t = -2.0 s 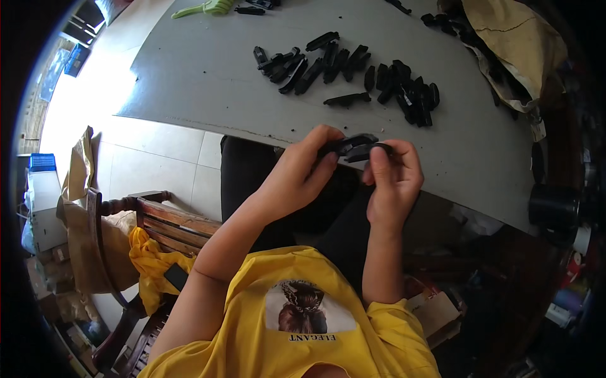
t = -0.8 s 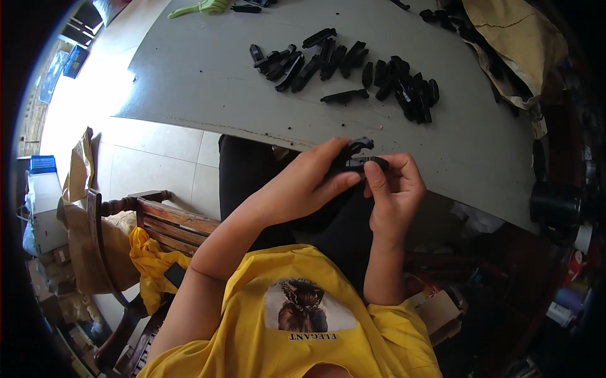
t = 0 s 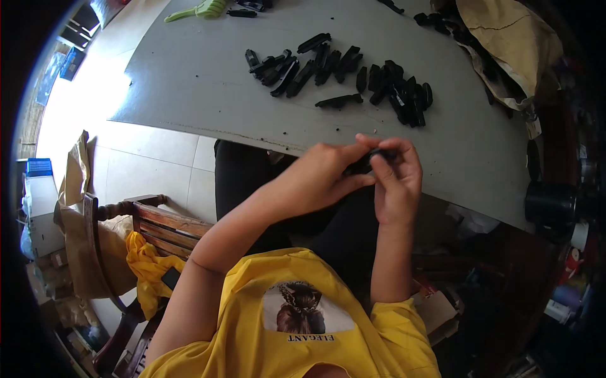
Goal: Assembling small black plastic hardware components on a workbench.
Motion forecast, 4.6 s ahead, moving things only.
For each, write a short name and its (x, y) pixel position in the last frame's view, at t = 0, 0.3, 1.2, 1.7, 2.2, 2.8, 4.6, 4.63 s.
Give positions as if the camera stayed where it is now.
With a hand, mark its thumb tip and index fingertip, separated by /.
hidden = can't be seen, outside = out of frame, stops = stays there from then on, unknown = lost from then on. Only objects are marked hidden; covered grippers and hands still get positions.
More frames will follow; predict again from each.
long black plastic clip part: (339, 100) (342, 101) (361, 166) hidden hidden hidden hidden hidden
long black plastic clip part: (300, 78) (300, 78) (300, 78) (311, 95) (333, 136) (343, 172) hidden hidden
short black plastic clip part: hidden hidden (377, 104) (372, 110) (353, 156) (363, 170) hidden hidden
long black plastic clip part: (285, 79) (285, 79) (285, 79) (285, 79) (285, 79) (285, 79) (366, 144) (388, 143)
left hand: (364, 178)/(368, 151) (342, 112)/(337, 93) (358, 180)/(364, 156) (305, 105)/(301, 90) (339, 154)/(328, 130) (336, 188)/(337, 162) (329, 121)/(323, 102) (321, 101)/(311, 85)
right hand: (378, 156)/(386, 138) (397, 121)/(407, 115) (374, 165)/(374, 154) (382, 117)/(381, 104) (347, 161)/(359, 150) (351, 169)/(354, 167) (377, 140)/(379, 124) (382, 132)/(386, 118)

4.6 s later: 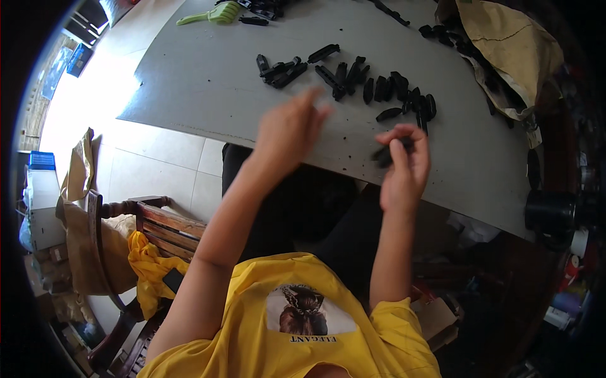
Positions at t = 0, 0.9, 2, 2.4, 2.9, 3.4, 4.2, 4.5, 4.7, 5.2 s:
long black plastic clip part: (290, 76) (341, 145) hidden hidden hidden hidden hidden hidden hidden hidden
short black plastic clip part: (389, 114) (350, 157) hidden hidden hidden hidden hidden hidden hidden hidden
long black plastic clip part: (281, 69) (281, 69) (294, 71) (356, 132) (353, 147) (347, 185) hidden hidden hidden hidden
short black plastic clip part: (422, 121) (422, 121) (418, 129) (364, 149) (367, 163) (361, 185) hidden hidden hidden hidden
long black plastic clip part: (328, 77) (328, 77) (328, 77) (328, 77) (328, 77) (328, 77) (347, 127) (361, 142) (361, 153) (352, 156)
short black plastic clip part: hidden hidden hidden hidden hidden hidden (376, 144) (365, 155) (361, 163) (366, 159)
left hand: (326, 111)/(317, 95) (345, 167)/(335, 140) (282, 78)/(277, 66) (357, 160)/(342, 130) (348, 178)/(341, 161) (332, 200)/(329, 186) (346, 141)/(339, 129) (356, 165)/(358, 140) (355, 174)/(361, 144) (346, 178)/(353, 154)
right hand: (385, 141)/(388, 127) (355, 154)/(357, 150) (415, 127)/(422, 112) (366, 143)/(372, 142) (346, 162)/(365, 129) (339, 191)/(350, 179) (377, 143)/(375, 138) (370, 154)/(371, 144) (377, 161)/(379, 138) (363, 156)/(368, 144)

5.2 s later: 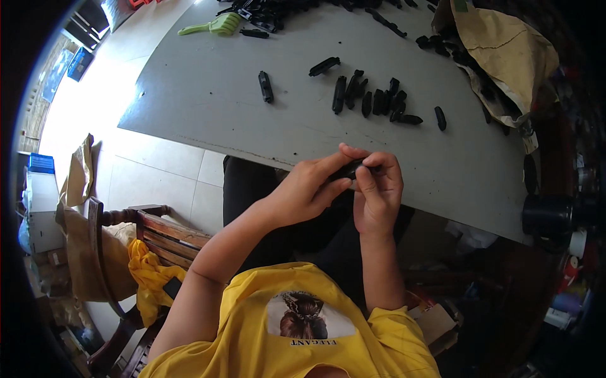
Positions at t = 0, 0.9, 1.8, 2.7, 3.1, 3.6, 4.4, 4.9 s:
long black plastic clip part: (266, 87) (344, 151) hidden hidden hidden hidden hidden hidden
short black plastic clip part: (409, 119) (360, 161) hidden hidden hidden hidden hidden hidden
long black plastic clip part: (339, 94) (339, 94) hidden (350, 147) (342, 179) (323, 201) hidden hidden
short black plastic clip part: hidden hidden (401, 112) (361, 166) (359, 189) (345, 207) hidden hidden
long black plastic clip part: (324, 66) (324, 66) (324, 66) (324, 66) (324, 66) (324, 66) (358, 120) (370, 145)
short black plastic clip part: (366, 104) (366, 104) (366, 104) (366, 104) (366, 104) (366, 104) (364, 135) (374, 157)
left hand: (346, 190)/(353, 166) (347, 173)/(343, 146) (332, 101)/(332, 94) (348, 177)/(350, 142) (329, 201)/(345, 174) (309, 202)/(317, 180) (348, 131)/(344, 118) (361, 168)/(356, 143)
right hand: (363, 169)/(368, 157) (356, 157)/(356, 152) (394, 114)/(401, 108) (356, 172)/(364, 164) (340, 194)/(354, 165) (330, 207)/(334, 198) (371, 130)/(364, 128) (373, 155)/(375, 152)

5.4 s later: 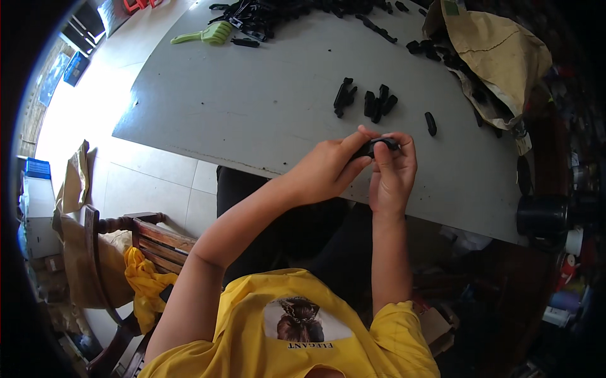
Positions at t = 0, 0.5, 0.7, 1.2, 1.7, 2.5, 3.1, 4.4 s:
long black plastic clip part: (342, 96) (340, 95) (339, 95) (340, 157) (346, 162) (357, 172) (371, 158) hidden
short black plastic clip part: hidden (383, 110) (391, 129) (358, 165) (359, 169) (358, 183) (375, 164) hidden
long black plastic clip part: hidden hidden hidden (325, 93) (325, 93) (325, 93) (325, 93) (343, 158)
short black plastic clip part: hidden (369, 103) (369, 103) (369, 103) (369, 103) (369, 103) (369, 103) (361, 155)
left hand: (369, 165)/(376, 137) (346, 100)/(341, 90) (336, 103)/(327, 94) (342, 165)/(336, 160) (340, 176)/(346, 158) (344, 194)/(349, 175) (349, 157)/(348, 140) (341, 170)/(348, 143)
right hand: (380, 144)/(387, 133) (376, 105)/(385, 103) (381, 129)/(388, 121) (371, 162)/(373, 150) (374, 169)/(377, 161) (372, 182)/(374, 176) (389, 141)/(389, 133) (362, 158)/(361, 143)

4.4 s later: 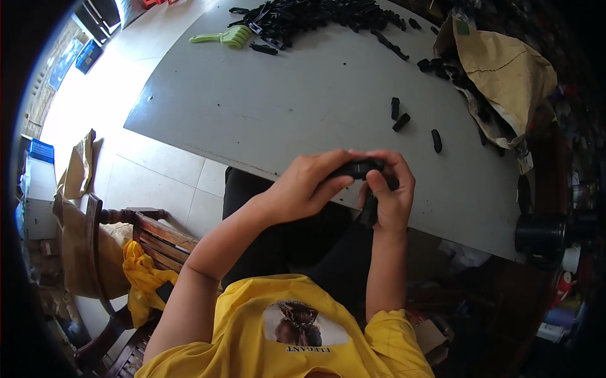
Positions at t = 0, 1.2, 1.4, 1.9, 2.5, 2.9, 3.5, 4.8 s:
heap of black plastic parts: (298, 19) (308, 14) (315, 21) (349, 55) (344, 118) (334, 123) stops
long black plastic clip part: hidden hidden hidden hidden hidden (275, 160) (320, 219) hidden
short black plastic clip part: hidden hidden hidden (390, 106) (378, 181) (377, 189) (345, 213) hidden
left hand: (349, 180)/(357, 156) (299, 25)/(292, 5) (311, 29)/(308, 10) (351, 60)/(352, 38) (338, 123)/(342, 93) (273, 130)/(280, 109) (319, 225)/(315, 206) (323, 150)/(327, 141)
right hand: (369, 170)/(369, 156) (417, 76)/(436, 63) (418, 55)/(429, 51) (365, 61)/(372, 51) (354, 123)/(365, 104) (385, 176)/(397, 161) (348, 217)/(352, 207) (360, 172)/(365, 162)

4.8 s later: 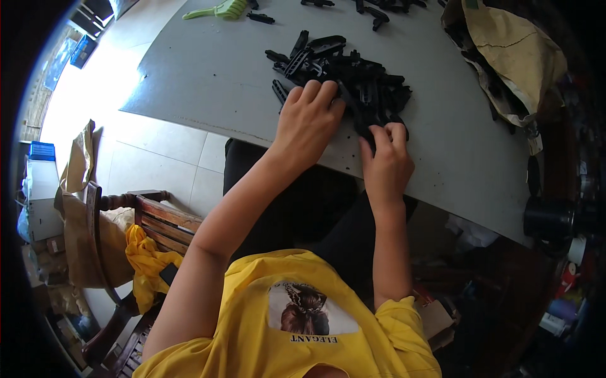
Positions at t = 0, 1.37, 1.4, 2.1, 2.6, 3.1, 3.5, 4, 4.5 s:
long black plastic clip part: (280, 92) (280, 92) (280, 92) (280, 104) (336, 158) (325, 193) hidden hidden hidden
short black plastic clip part: (399, 128) (399, 128) (399, 128) (404, 140) (345, 176) (346, 197) hidden hidden hidden
long black plastic clip part: hidden hidden hidden hidden hidden hidden (301, 99) (300, 145) (344, 169)
short black plastic clip part: hidden hidden hidden hidden hidden hidden (405, 113) (376, 164) (349, 182)
left hand: (329, 116)/(333, 107) (352, 201)/(354, 174) (352, 201)/(354, 175) (275, 123)/(278, 101) (334, 188)/(330, 157) (321, 192)/(326, 172) (305, 136)/(299, 122) (302, 138)/(306, 131) (343, 198)/(346, 170)
right hand: (369, 140)/(374, 130) (364, 186)/(370, 164) (362, 186)/(369, 165) (402, 144)/(404, 138) (340, 186)/(348, 174) (344, 195)/(352, 183) (408, 119)/(409, 106) (376, 167)/(384, 145) (351, 190)/(363, 161)

